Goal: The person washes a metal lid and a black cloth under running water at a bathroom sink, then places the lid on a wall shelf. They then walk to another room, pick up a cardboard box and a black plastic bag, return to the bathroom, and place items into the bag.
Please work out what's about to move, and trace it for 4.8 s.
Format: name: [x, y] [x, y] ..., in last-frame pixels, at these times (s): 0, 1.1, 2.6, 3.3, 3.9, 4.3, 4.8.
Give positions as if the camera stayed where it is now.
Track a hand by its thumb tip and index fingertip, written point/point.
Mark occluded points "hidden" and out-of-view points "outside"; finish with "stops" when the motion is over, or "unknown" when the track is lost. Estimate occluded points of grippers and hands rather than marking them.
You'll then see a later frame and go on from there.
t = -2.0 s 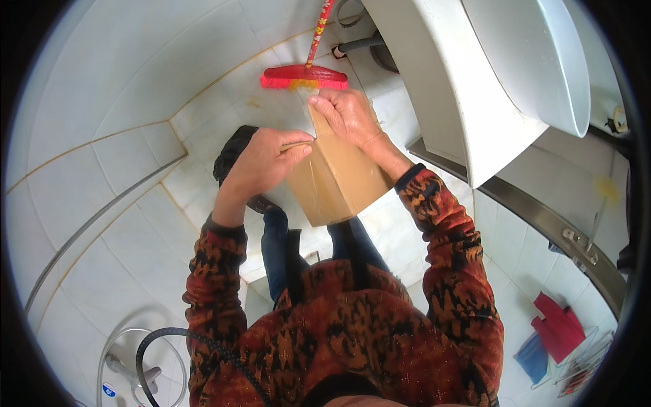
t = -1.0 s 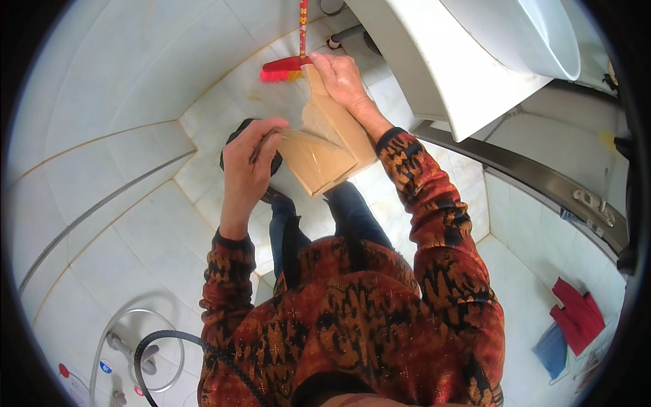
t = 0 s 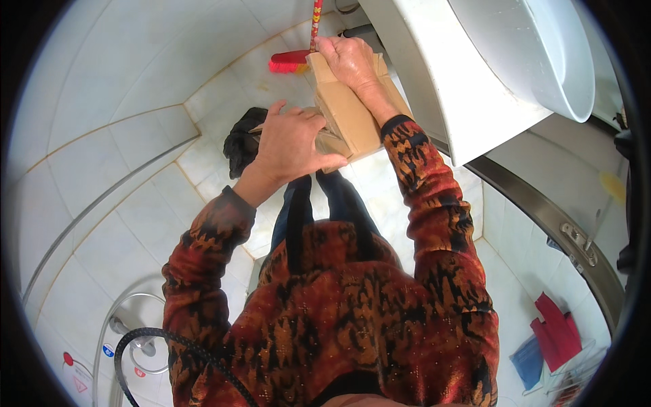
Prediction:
brown cardboard box: [344, 114] [340, 114] [335, 113] [332, 105] [299, 107] [295, 119] [319, 153]
left hand: [342, 162]/[320, 131] [318, 161]/[301, 146] [302, 151]/[291, 147] [302, 128]/[298, 129] [304, 132]/[293, 136] [300, 140]/[296, 139] [305, 149]/[300, 153]
right hand: [317, 41]/[322, 49] [338, 20]/[338, 27] [327, 22]/[328, 30] [316, 18]/[324, 28] [266, 75]/[269, 68] [299, 140]/[271, 125] [321, 147]/[323, 148]

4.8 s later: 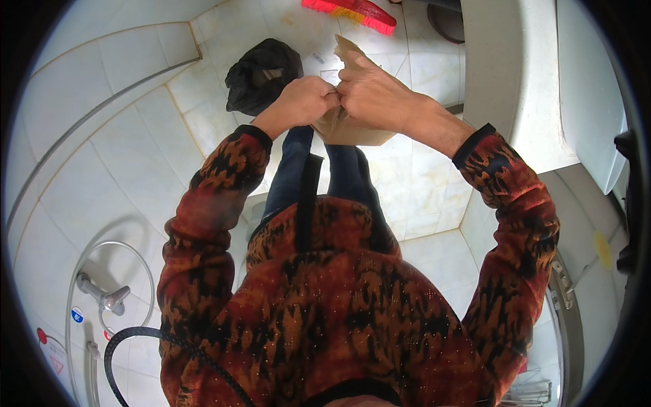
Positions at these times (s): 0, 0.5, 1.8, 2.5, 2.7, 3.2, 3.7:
brown cardboard box: [351, 107] [351, 107] [361, 109] [363, 104] [366, 108] [354, 106] [349, 109]
left hand: [336, 98]/[327, 101] [332, 86]/[328, 95] [340, 97]/[338, 100] [345, 87]/[352, 95] [345, 84]/[351, 94] [347, 91]/[345, 98] [346, 99]/[343, 108]
right hand: [356, 101]/[357, 103] [343, 103]/[344, 100] [361, 106]/[366, 100] [357, 97]/[352, 92] [356, 104]/[354, 102] [364, 102]/[369, 101] [369, 105]/[367, 106]

